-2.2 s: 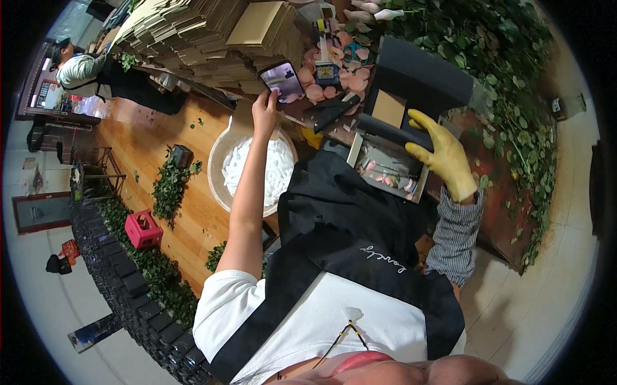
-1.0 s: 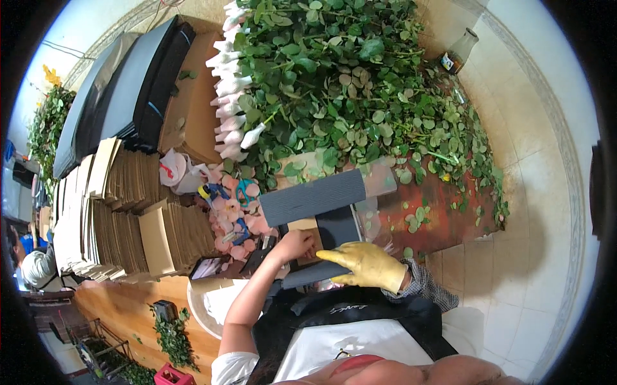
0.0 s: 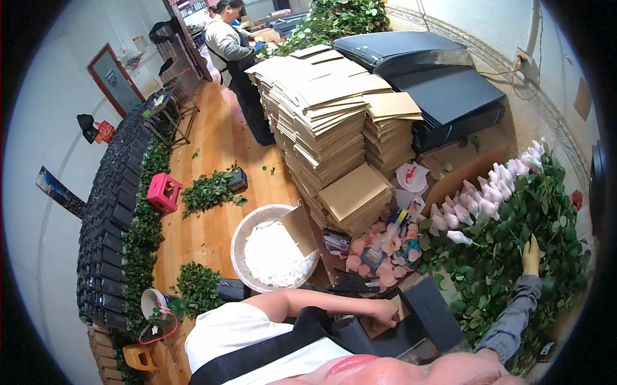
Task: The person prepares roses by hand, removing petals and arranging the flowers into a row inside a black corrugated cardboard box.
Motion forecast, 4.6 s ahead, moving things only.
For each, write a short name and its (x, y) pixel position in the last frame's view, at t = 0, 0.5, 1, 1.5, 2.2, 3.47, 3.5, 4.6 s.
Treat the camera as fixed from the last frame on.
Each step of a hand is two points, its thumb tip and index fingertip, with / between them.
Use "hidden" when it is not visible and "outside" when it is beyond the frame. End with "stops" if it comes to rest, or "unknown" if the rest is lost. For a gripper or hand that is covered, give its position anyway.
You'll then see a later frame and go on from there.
pink long-stemmed rose: hidden (510, 260) (499, 279) (482, 310) (394, 358) (398, 354) (398, 350) (390, 339)
pink long-stemmed rose: hidden hidden hidden hidden hidden outside (430, 383) (391, 358)
white mesh bud sleeve: hidden hidden hidden hidden hidden (383, 372) (371, 366) (366, 326)
white mesh bud sleeve: hidden (468, 243) (455, 271) (442, 297) (377, 330) (381, 323) (379, 321) (374, 310)
left hand: (393, 324)/(389, 323) (388, 329)/(386, 327) (388, 329)/(384, 326) (391, 320)/(378, 321) (377, 333)/(380, 332) (379, 327)/(380, 325) (379, 326)/(380, 324) (373, 316)/(380, 312)
right hand: (528, 242)/(533, 234) (518, 265)/(524, 248) (513, 284)/(516, 267) (518, 305)/(527, 288) (407, 357)/(414, 361) (494, 368)/(506, 356) (488, 375)/(503, 363) outside/(430, 379)

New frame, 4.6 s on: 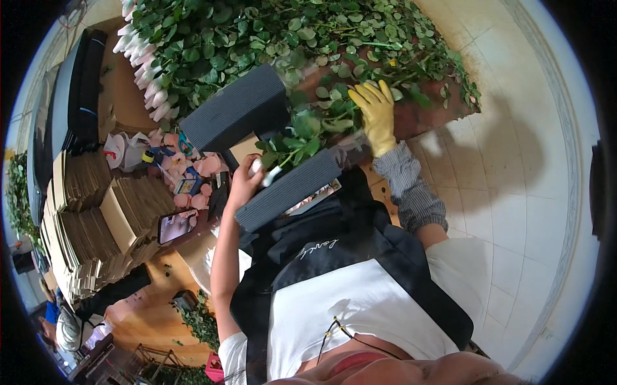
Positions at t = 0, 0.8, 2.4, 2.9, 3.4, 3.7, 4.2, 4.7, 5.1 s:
pink long-stemmed rose: (294, 144) (307, 140) (314, 134) (296, 124) (300, 118) (296, 125) (303, 131) (314, 134) (301, 135)
pink long-stemmed rose: (316, 142) (326, 147) (324, 143) (302, 138) (307, 134) (301, 136) (310, 142) (318, 147) (306, 148)
pink long-stemmed rose: hidden hidden (215, 37) (305, 149) (324, 139) (307, 155) stops
pink long-stemmed rose: hidden hidden hidden hidden hidden hidden hidden (246, 13) (240, 39)
white mesh bud sleeve: hidden hidden (139, 99) (235, 147) (283, 171) (274, 178) stops
white mesh bud sleeve: (256, 167) (269, 163) (276, 160) (264, 143) (270, 143) (271, 145) (274, 149) (276, 153) (266, 158)
left hand: (263, 169)/(261, 159) (278, 182)/(275, 168) (283, 175)/(271, 151) (271, 163)/(264, 151) (281, 162)/(274, 148) (280, 166)/(270, 148) (276, 169)/(263, 147) (282, 172)/(269, 146) (275, 177)/(258, 151)
right hand: (363, 105)/(352, 92) (367, 117)/(358, 112) (361, 12)/outside (359, 91)/(346, 88) (362, 106)/(355, 96) (374, 103)/(363, 88) (343, 63)/(335, 47) (255, 15)/(258, 10) (260, 39)/(255, 40)

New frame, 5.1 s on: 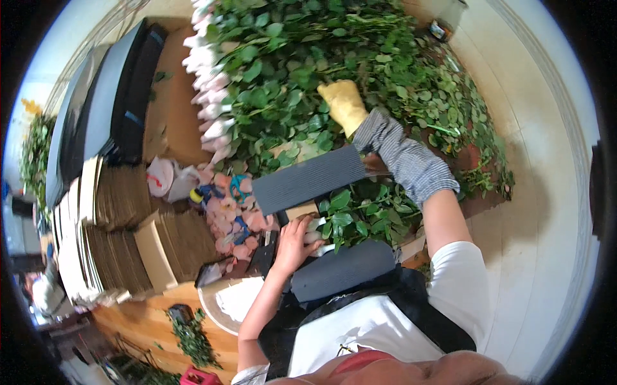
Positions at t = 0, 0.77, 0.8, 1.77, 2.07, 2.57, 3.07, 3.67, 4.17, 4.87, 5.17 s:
pink long-stemmed rose: (357, 223) (363, 219) (363, 219) (356, 224) (361, 221) hidden hidden hidden hidden hidden (343, 223)
pink long-stemmed rose: (310, 87) (416, 40) (404, 40) (321, 27) (295, 27) (295, 27) (295, 27) (295, 27) (295, 27) hidden hidden
pink long-stemmed rose: hidden hidden hidden (315, 122) (364, 128) (377, 205) (371, 195) (357, 201) (358, 203) (346, 197) (340, 194)
pink long-stemmed rose: hidden hidden hidden hidden hidden hidden hidden (299, 85) (305, 59) (365, 195) (357, 191)
white mesh bud sleeve: hidden hidden hidden hidden (302, 131) (314, 227) (300, 205) (303, 212) stops
left hand: (320, 243)/(310, 215) (323, 234)/(315, 209) (324, 233)/(316, 208) (322, 241)/(312, 215) (325, 238)/(316, 212) (320, 234)/(312, 214) (320, 236)/(310, 214) (318, 238)/(308, 215) (320, 239)/(312, 216) (323, 230)/(314, 210) (320, 235)/(310, 213)
right hand: (333, 96)/(328, 95) (449, 87)/(448, 69) (445, 86)/(443, 69) (369, 133)/(357, 114) (409, 136)/(405, 123) (425, 194)/(418, 185) (405, 191)/(401, 182) (349, 98)/(342, 79) (344, 50)/(339, 46) (427, 183)/(421, 173) (411, 175)/(406, 168)

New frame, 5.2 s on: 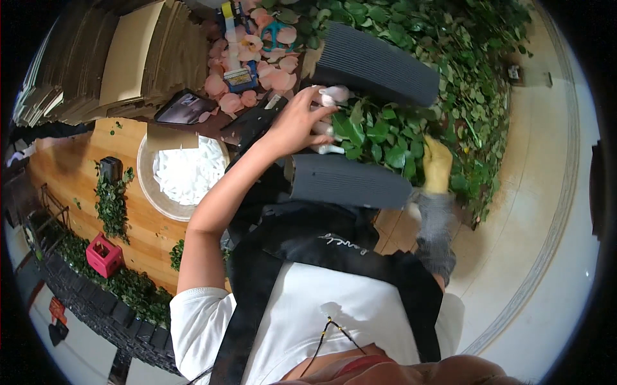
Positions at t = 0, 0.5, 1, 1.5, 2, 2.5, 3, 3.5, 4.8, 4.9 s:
pink long-stemmed rose: hidden (361, 118) (361, 118) (361, 118) (361, 118) (359, 123) (353, 124) hidden (346, 116) (346, 116)
pink long-stemmed rose: (362, 137) (347, 133) (347, 133) (347, 133) (353, 135) (346, 130) stops
pink long-stemmed rose: (366, 157) (350, 153) (349, 152) stops
pink long-stemmed rose: (376, 108) (349, 103) stops
pink long-stemmed rose: (386, 117) (366, 100) (366, 100) (366, 100) (366, 100) (366, 100) (366, 100) (363, 99) (366, 111) (370, 111)
white mesh bud sleeve: (323, 128) (326, 129) (326, 129) (326, 129) (305, 120) hidden hidden hidden hidden hidden
white mesh bud sleeve: hidden (332, 115) (332, 115) (332, 115) (332, 115) (336, 116) (281, 96) hidden hidden hidden
white mesh bud sleeve: (335, 94) (343, 95) (343, 95) (343, 95) (343, 95) (343, 95) (343, 95) (340, 94) (327, 99) (307, 116)
left hand: (327, 134)/(332, 105) (321, 157)/(308, 149) (320, 148)/(303, 156) (324, 141)/(304, 131) (278, 119)/(279, 128) (332, 118)/(317, 115) (264, 98)/(260, 115) (340, 105)/(329, 100) (331, 102)/(321, 111) (317, 96)/(313, 113)
right hand: (429, 142)/(431, 133) (345, 157)/(353, 153) (348, 158)/(356, 157) (347, 147)/(358, 141) (352, 145)/(358, 141) (350, 130)/(359, 122) (352, 130)/(358, 123) (358, 113)/(357, 95) (357, 120)/(370, 122) (358, 120)/(371, 121)

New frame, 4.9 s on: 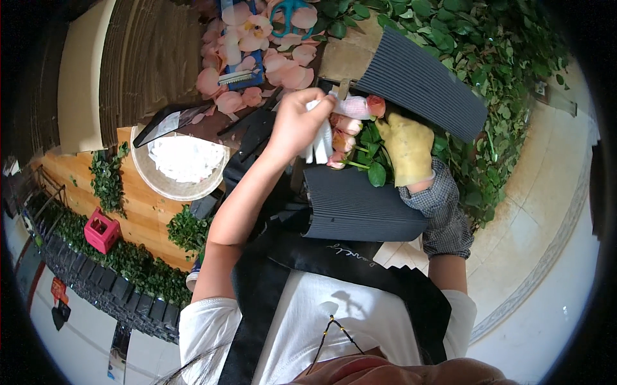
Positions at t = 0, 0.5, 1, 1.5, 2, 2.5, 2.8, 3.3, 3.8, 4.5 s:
pink long-stemmed rose: (390, 114) (383, 107) (395, 126) (384, 114) (400, 147) (427, 152) (418, 154) (413, 150) stops
white mesh bud sleeve: (354, 108) (354, 108) (358, 109) (170, 168) hidden hidden hidden hidden hidden hidden
left hand: (334, 98)/(327, 116) (186, 176)/(181, 195) (333, 99)/(346, 88) (175, 181)/(163, 177) (339, 153)/(340, 127) (378, 167)/(405, 160) (381, 151)/(394, 137) (383, 156)/(378, 141) (391, 159)/(386, 146) (389, 154)/(387, 135)
right hand: (376, 122)/(390, 125) (370, 117)/(385, 116) (383, 124)/(387, 110) (378, 118)/(387, 111) (396, 152)/(401, 140) (407, 159)/(413, 152) (396, 162)/(403, 155) (400, 157)/(414, 148) stops

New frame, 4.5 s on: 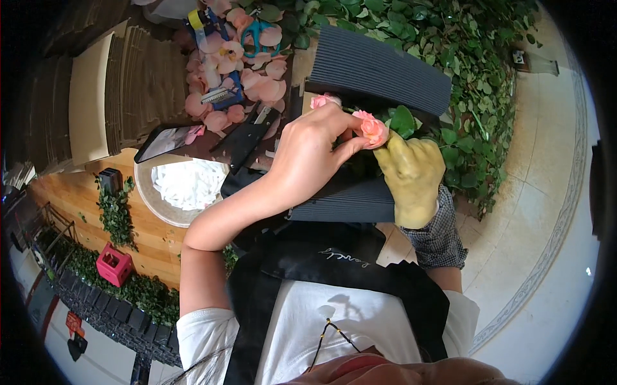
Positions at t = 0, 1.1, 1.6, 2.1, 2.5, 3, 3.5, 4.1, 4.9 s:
pink long-stemmed rose: (384, 133) (377, 130) (378, 130) (375, 130) (372, 131) (371, 128) (372, 124) (368, 127) (367, 129)
left hand: (362, 143)/(355, 126) (356, 145)/(348, 140) (315, 130)/(308, 124) (353, 141)/(353, 130) (358, 147)/(348, 137) (358, 146)/(351, 137) (351, 136)/(345, 134) (241, 136)/(245, 142) (328, 125)/(321, 125)
right hand: (376, 144)/(384, 135) (376, 142)/(385, 138) (379, 148)/(376, 144) (371, 145)/(382, 147) (373, 142)/(386, 152) (372, 145)/(384, 150) (371, 139)/(379, 147) (363, 138)/(382, 153) (363, 143)/(380, 151)

